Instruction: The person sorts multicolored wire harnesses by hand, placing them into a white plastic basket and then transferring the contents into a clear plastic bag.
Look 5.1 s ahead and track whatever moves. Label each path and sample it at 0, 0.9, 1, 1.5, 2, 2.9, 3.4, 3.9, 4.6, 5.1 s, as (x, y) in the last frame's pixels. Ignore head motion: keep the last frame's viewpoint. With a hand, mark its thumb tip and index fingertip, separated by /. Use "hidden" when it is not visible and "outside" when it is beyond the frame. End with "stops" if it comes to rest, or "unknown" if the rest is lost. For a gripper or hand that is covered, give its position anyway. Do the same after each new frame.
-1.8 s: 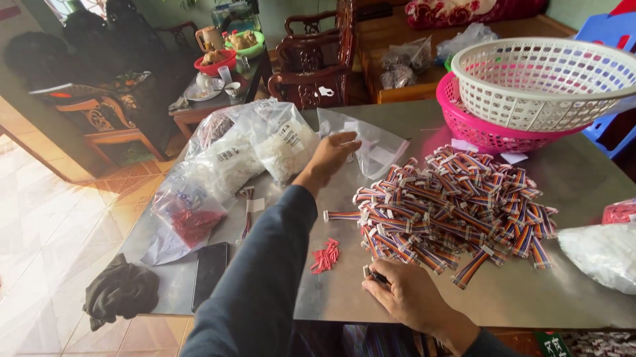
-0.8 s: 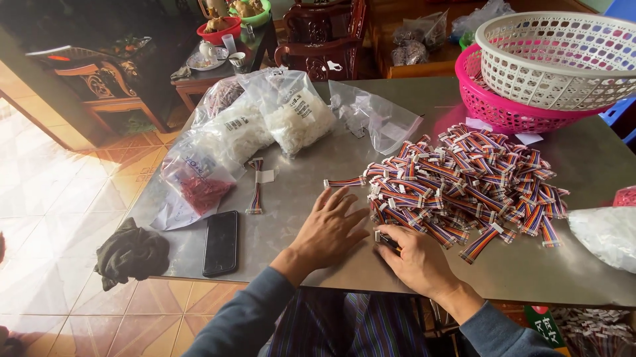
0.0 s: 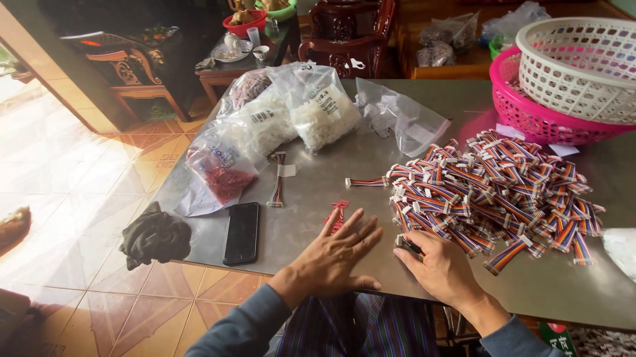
white plastic basket: (586, 69) (586, 69) (586, 69) (586, 69) (586, 69) (608, 59) (452, 40) (412, 91) stops
crumpled clear plastic bag: (401, 117) (401, 117) (401, 117) (401, 117) (388, 109) (345, 161) (344, 161) (348, 163) (362, 166) (365, 165)
pile of small red tubing pieces: (338, 215) (287, 185) stops
short black-wrapped connector cable: (408, 245) (403, 249) (395, 250) (377, 226) stops
left hand: (378, 288)/(382, 230) (333, 202)/(324, 176) (359, 209)/(349, 178) (365, 200)/(363, 183) (365, 197)/(362, 187) (318, 172)/(311, 155) (318, 170)/(314, 158) (320, 170)/(316, 158) (332, 175)/(336, 163) (334, 174)/(339, 164)
right hand: (398, 252)/(404, 247) (395, 253)/(399, 246) (392, 252)/(392, 245) (377, 195)/(381, 182) (411, 134)/(414, 131) (553, 93)/(587, 55) (433, 98)/(424, 91) (413, 122)/(416, 106) (604, 111)/(611, 108) (597, 115)/outside

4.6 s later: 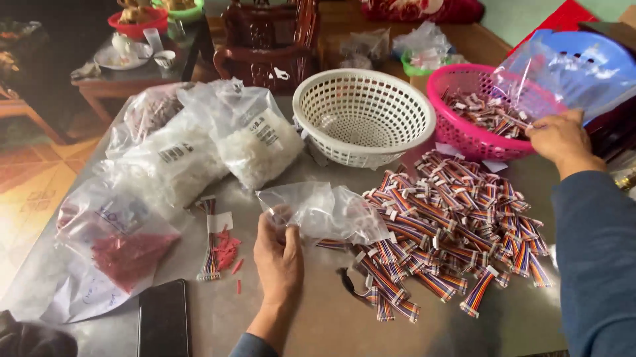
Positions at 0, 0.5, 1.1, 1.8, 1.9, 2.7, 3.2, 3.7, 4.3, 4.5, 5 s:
crumpled clear plastic bag: (323, 212) (327, 211) (327, 210) (327, 210) (328, 211) (328, 212) (328, 210) (313, 208) stops
flat clear zip bag: (561, 79) (567, 83) (564, 80) (554, 82) (556, 83) (490, 93) (496, 91) (501, 97) stops
bunch of multicolored wire harnesses: hidden hidden hidden hidden hidden hidden hidden (411, 212) (403, 211) (402, 212) (399, 203)
left hand: (289, 231)/(292, 213) (292, 229)/(296, 214) (292, 227)/(298, 215) (292, 226)/(297, 215) (293, 227)/(299, 215) (293, 227)/(300, 216) (295, 224)/(300, 213) (281, 220)/(285, 212) stops
right hand: (528, 130)/(530, 127) (523, 134)/(552, 119) (517, 132)/(545, 119) (544, 135)/(570, 114) (528, 135)/(562, 112) (509, 115)/(527, 129) (477, 107)/(486, 102) (390, 262)/(397, 185) (412, 243)/(396, 189) (409, 260)/(390, 190) (417, 230)/(391, 185)

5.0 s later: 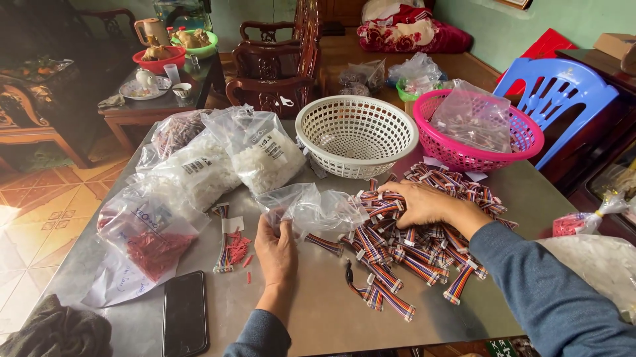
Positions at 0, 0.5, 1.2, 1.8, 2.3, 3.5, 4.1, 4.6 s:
crumpled clear plastic bag: (313, 210) (310, 208) (308, 207) (297, 200) (291, 201) (286, 203) (289, 203) (285, 207)
bunch of multicolored wire harnesses: (386, 205) (396, 201) (434, 168) (375, 118) (354, 147) (354, 147) hidden hidden
small bunch of multicolored wire harnesses: hidden hidden hidden hidden (347, 199) (358, 181) (355, 133) hidden
left hand: (286, 220)/(287, 213) (282, 222)/(286, 218) (281, 221)/(285, 216) (266, 220)/(271, 214) (263, 221)/(267, 211) (263, 220)/(263, 212) stops
right hand: (401, 227)/(379, 191) (414, 218)/(392, 187) (446, 184)/(436, 142) (372, 125)/(370, 106) (333, 206)/(375, 198) (373, 192)/(364, 181) (345, 125)/(360, 93) (329, 257)/(334, 244)

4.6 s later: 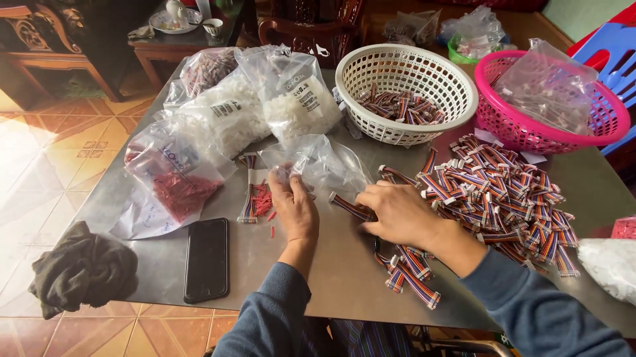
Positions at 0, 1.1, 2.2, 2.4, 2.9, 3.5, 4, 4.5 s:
crumpled clear plastic bag: (318, 166) (323, 159) (332, 160) (332, 159) (331, 158) (335, 158) stops
short black-wrapped connector cable: (378, 248) (380, 241) (249, 238) stops
small bunch of multicolored wire harnesses: hidden hidden (416, 216) (421, 195) (417, 178) (418, 63) hidden hidden
left hand: (293, 178)/(292, 170) (300, 176)/(294, 164) (301, 177)/(297, 165) (302, 176)/(298, 163) (303, 175)/(300, 163) (305, 176)/(307, 163) (305, 172)/(306, 164) (305, 178)/(308, 165)
right hand: (360, 225)/(366, 212) (394, 235)/(375, 234) (394, 243)/(418, 194) (419, 220)/(419, 190) (441, 200)/(425, 177) (425, 84)/(429, 73) (492, 131)/(524, 129) (477, 189)/(514, 164)

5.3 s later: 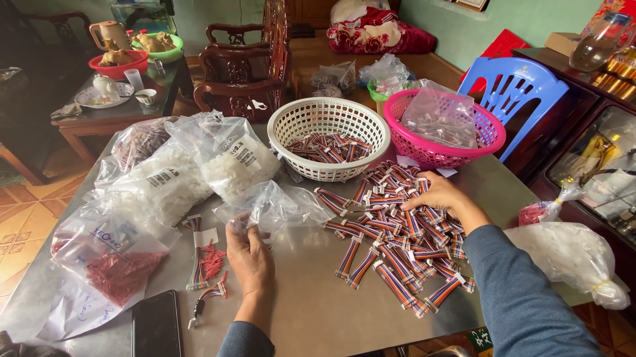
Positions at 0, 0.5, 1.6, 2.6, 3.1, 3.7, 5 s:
bunch of multicolored wire harnesses: (407, 193) (406, 186) (360, 113) hidden hidden hidden hidden
bunch of multicolored wire harnesses: hidden hidden hidden (379, 185) (380, 181) (385, 170) (380, 87)
right hand: (403, 208)/(417, 177) (412, 196)/(412, 171) (360, 110)/(377, 97) (365, 198)/(388, 169) (372, 196)/(383, 173) (384, 187)/(391, 175) (375, 106)/(381, 90)

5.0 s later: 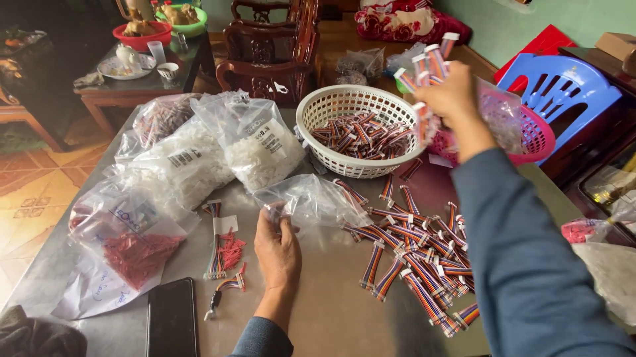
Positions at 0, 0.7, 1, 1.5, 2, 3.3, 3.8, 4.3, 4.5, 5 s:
crumpled clear plastic bag: (313, 202) (310, 205) (314, 206) (312, 205) (313, 205) (317, 205) (312, 204) (289, 195) (292, 198) (298, 200)
bunch of multicolored wire harnesses: hidden (464, 246) (462, 242) (438, 228) (438, 216) (422, 108) hidden hidden hidden hidden
few multicolored wire harnesses: hidden hidden hidden hidden hidden (401, 186) (401, 186) (391, 200) (392, 225) (383, 231)
left hand: (282, 220)/(287, 209) (282, 219)/(283, 207) (283, 220)/(283, 211) (283, 218)/(284, 209) (283, 217)/(283, 210) (288, 222)/(293, 212) (282, 220)/(286, 210) (257, 218)/(255, 209) (262, 218)/(262, 211) (268, 217)/(269, 210)
right hand: (417, 99)/(426, 80) (478, 231)/(507, 222) (453, 226)/(485, 217) (430, 259)/(445, 203) (444, 246)/(443, 200) (434, 130)/(417, 89) (416, 109)/(410, 114) (381, 193)/(384, 178) (375, 207)/(381, 193) (371, 207)/(362, 193)

